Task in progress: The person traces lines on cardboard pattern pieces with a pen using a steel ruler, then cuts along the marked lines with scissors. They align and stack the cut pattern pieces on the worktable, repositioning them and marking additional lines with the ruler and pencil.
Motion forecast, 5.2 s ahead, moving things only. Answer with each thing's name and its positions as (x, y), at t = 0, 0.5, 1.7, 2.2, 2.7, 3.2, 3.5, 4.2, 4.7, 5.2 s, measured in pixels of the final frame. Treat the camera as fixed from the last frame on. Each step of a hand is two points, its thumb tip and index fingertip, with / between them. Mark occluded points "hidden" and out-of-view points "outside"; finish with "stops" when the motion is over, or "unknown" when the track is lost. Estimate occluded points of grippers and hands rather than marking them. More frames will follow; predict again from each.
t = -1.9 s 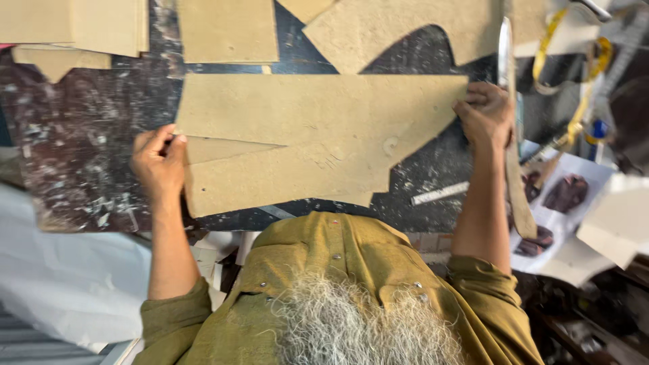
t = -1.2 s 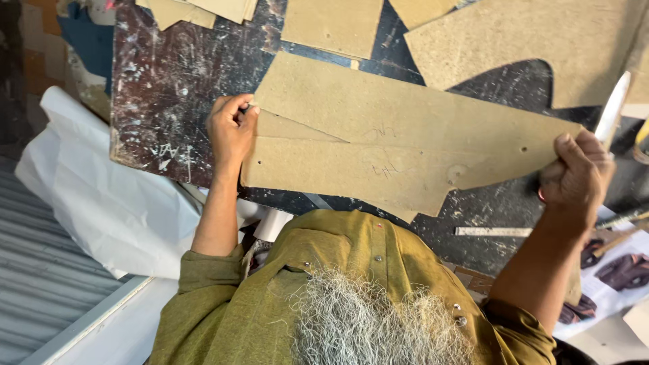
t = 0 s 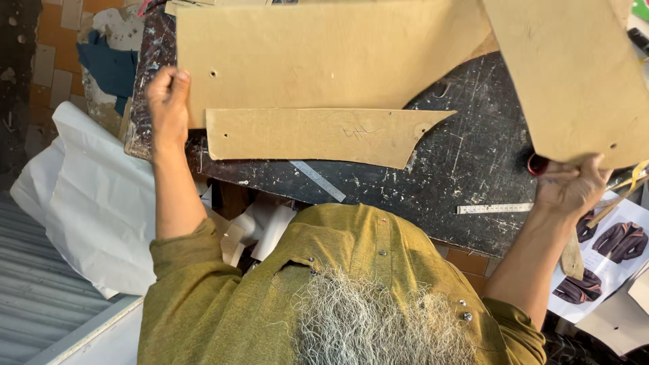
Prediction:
long tapered cardboard pattern piece with rounded end: (568, 66) (524, 87) (448, 138) (449, 132) (444, 120) (406, 130) (395, 141) (406, 116) (399, 121) (409, 101)
narrow cardboard pattern piece with pointed corner: (319, 136) (334, 144) (364, 160) stops
wide sleeve-shaped cardboard pattern piece: (324, 56) (305, 54) (305, 54) (324, 37) (249, 20) (255, 33) stops
left hand: (190, 70)/(195, 77) (316, 173)/(320, 120) (283, 127)/(285, 125) (219, 34)/(213, 39) (235, 37)/(235, 44) (287, 111)/(276, 84) (280, 118)/(282, 108) (284, 78)/(282, 51) (275, 111)/(266, 95) (291, 102)/(275, 81)
right hand: (599, 149)/(614, 139) (575, 182)/(577, 173) (545, 168)/(554, 156) (546, 165)/(553, 158) (539, 160)/(556, 140) (543, 175)/(543, 174) (512, 175)/(517, 189) (526, 148)/(560, 130) (510, 152)/(537, 143) (505, 139)/(545, 127)

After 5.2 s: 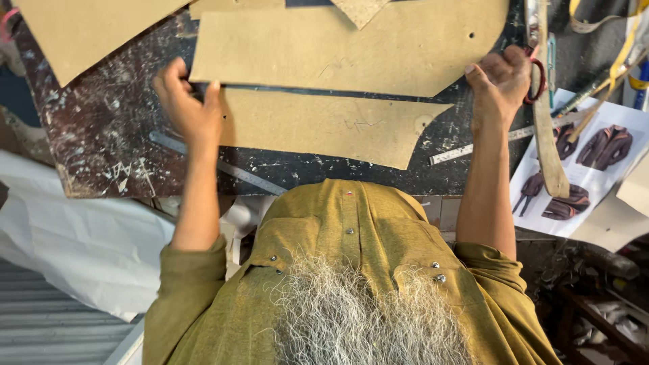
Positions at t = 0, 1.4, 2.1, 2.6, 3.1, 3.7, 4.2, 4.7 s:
long tapered cardboard pattern piece with rounded end: (350, 49) (354, 49) (343, 76) (356, 132) (336, 139) (349, 110) (342, 110) (329, 116)
left hand: (219, 87)/(191, 67) (213, 68)/(201, 49) (189, 95)/(191, 74) (219, 130)/(219, 122) (216, 91)/(213, 84) (204, 92)/(201, 71) (207, 92)/(199, 79) (212, 92)/(203, 76)
right hand: (468, 64)/(509, 37) (473, 77)/(475, 73) (470, 102)/(472, 108) (443, 125)/(446, 117) (454, 126)/(449, 89) (441, 90)/(455, 67) stops

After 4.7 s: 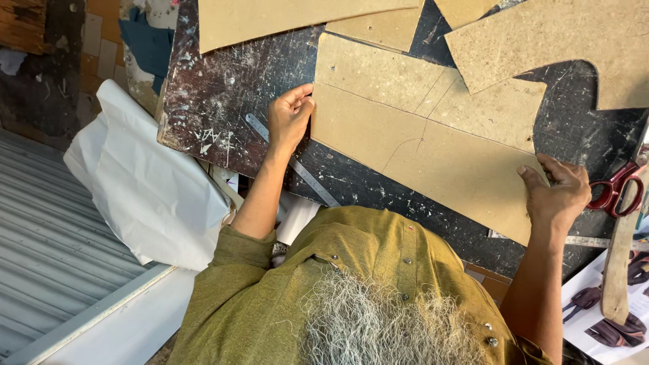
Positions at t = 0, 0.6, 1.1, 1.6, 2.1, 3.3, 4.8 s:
wide sleeve-shaped cardboard pattern piece: (284, 16) (284, 16) (284, 16) (284, 16) outside (498, 333) (439, 147)
large speckled cardboard pattern piece with armhole cutout: (558, 39) (558, 39) (558, 39) (558, 39) (601, 22) (633, 77) (633, 77)
left hand: (312, 100)/(310, 84) (321, 108)/(318, 96) (313, 186)/(314, 173) (281, 79)/(269, 69) (212, 6)/(214, 15) (192, 156)/(222, 181) (329, 88)/(318, 76)
right hand: (523, 175)/(542, 159) (523, 175)/(544, 158) (577, 232)/(586, 220) (492, 212)/(498, 203) (453, 91)/(458, 77) (609, 262)/(614, 241) (519, 247)/(555, 238)

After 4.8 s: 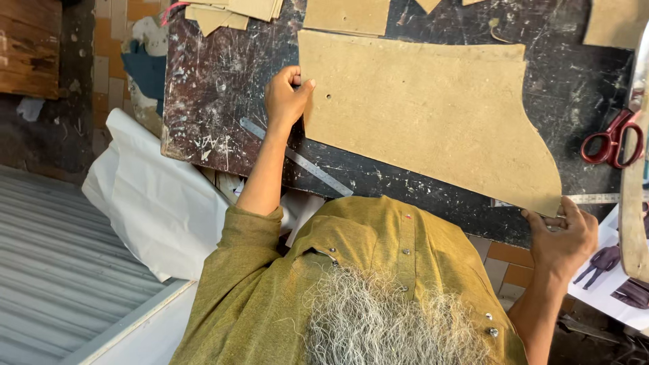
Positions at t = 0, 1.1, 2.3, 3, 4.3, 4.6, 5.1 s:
wide sleeve-shaped cardboard pattern piece: (421, 117) (461, 115) (411, 107) (410, 106) (415, 108) (418, 106) (421, 103)
left hand: (313, 82)/(302, 73) (296, 81)/(293, 79) (311, 70)/(305, 68) (310, 79)/(306, 77) (305, 84)/(302, 84) stops
right hand: (529, 218)/(564, 204) (528, 217)/(558, 203) (543, 219)/(556, 210) (540, 215)/(557, 208) (533, 214)/(550, 203) stops

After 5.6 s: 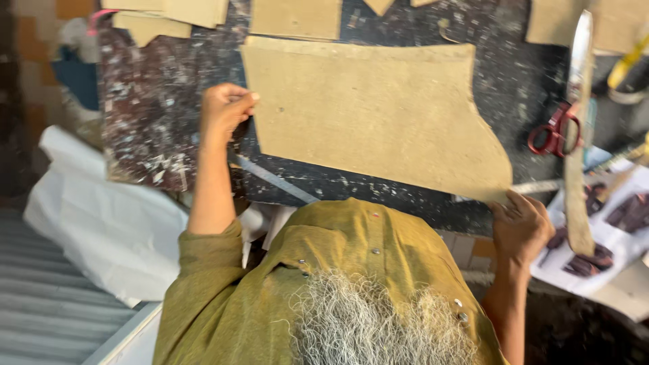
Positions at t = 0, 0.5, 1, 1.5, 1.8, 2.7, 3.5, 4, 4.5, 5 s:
wide sleeve-shaped cardboard pattern piece: (370, 114) (364, 118) (367, 116) (369, 109) (368, 108) (374, 110) (381, 108) (380, 107) (376, 107) (365, 94)
left hand: (256, 97)/(250, 96) (254, 100)/(249, 99) (252, 96)/(249, 97) (251, 92)/(248, 93) (251, 84)/(249, 86) (253, 80)/(247, 77) (256, 65)/(257, 33) (247, 57)/(250, 31) (247, 58)/(253, 34) (252, 62)/(257, 36)
right hand: (495, 205)/(512, 194) (493, 208)/(509, 194) (505, 207)/(516, 193) (511, 201)/(519, 191) (509, 196)/(517, 185) (515, 195)/(522, 182) (501, 202)/(513, 191) (499, 202)/(514, 189) (500, 204)/(516, 189) (504, 202)/(514, 189)

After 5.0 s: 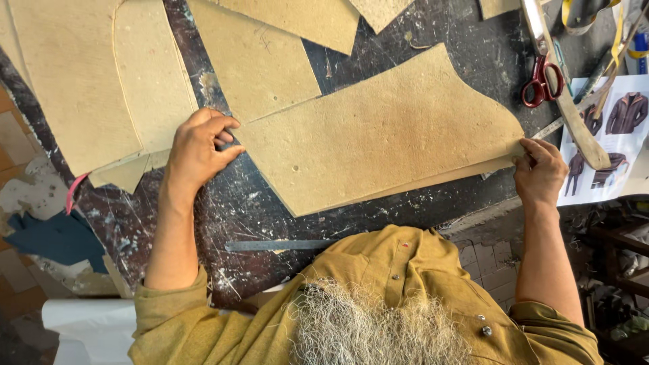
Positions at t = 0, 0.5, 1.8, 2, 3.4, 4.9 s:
rectangular cardboard pattern piece with handwriting: (256, 63) (256, 63) (209, 39) (210, 46) (249, 109) hidden
long curved wooden ruler: (556, 86) (556, 86) hidden hidden (555, 89) (436, 165)
left hand: (244, 149)/(239, 125) (243, 150)/(234, 126) (279, 101)/(256, 103) (261, 114)/(252, 112) (329, 236)/(325, 228) (294, 211)/(286, 200)
right hand: (519, 157)/(522, 143) (525, 163)/(525, 149) (522, 159)/(524, 147) (520, 158)/(522, 146) (568, 96)/(575, 79) (525, 152)/(523, 133)

